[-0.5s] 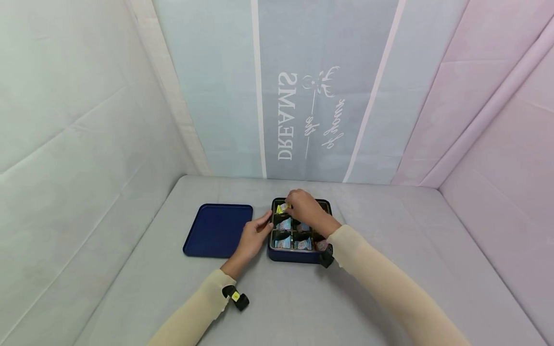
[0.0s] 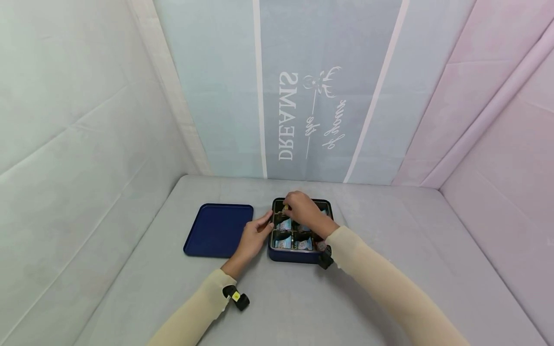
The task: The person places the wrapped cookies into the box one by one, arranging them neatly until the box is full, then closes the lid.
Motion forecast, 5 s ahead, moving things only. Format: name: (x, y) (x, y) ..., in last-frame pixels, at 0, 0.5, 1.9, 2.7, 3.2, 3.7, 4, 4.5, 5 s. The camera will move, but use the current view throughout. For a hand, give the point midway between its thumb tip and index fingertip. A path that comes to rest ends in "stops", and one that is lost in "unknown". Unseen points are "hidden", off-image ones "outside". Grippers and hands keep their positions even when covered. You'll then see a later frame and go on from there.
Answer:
left hand: (276, 218) (276, 218) (273, 217) (256, 217) (247, 216) (237, 217) (232, 216) (217, 213) (204, 213)
right hand: (286, 210) (285, 211) (278, 209) (264, 214) (257, 219) (252, 225) (251, 230) (252, 238) (251, 241)

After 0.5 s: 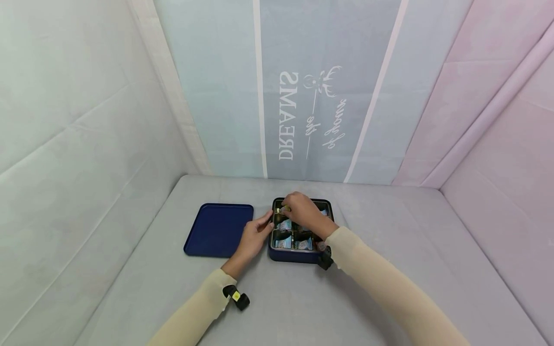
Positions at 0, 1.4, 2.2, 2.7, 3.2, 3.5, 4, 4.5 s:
left hand: (276, 218) (273, 217) (256, 217) (247, 216) (238, 217) (232, 216) (217, 213) (205, 212)
right hand: (285, 210) (278, 209) (264, 213) (257, 218) (252, 225) (251, 230) (253, 238) (252, 241)

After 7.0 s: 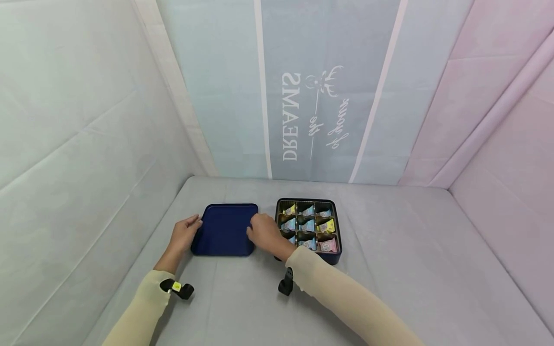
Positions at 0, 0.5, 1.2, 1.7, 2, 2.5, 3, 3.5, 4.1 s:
dark blue square tin lid: (225, 229) (225, 226) (225, 221) (230, 220) (235, 219) (247, 216) (257, 215) (270, 215) (284, 216)
left hand: (200, 219) (199, 218) (198, 219) (203, 217) (207, 217) (218, 213) (228, 212) (241, 213) (253, 213)
right hand: (254, 233) (253, 228) (256, 217) (263, 213) (268, 212) (281, 209) (293, 208) (305, 207) (321, 209)

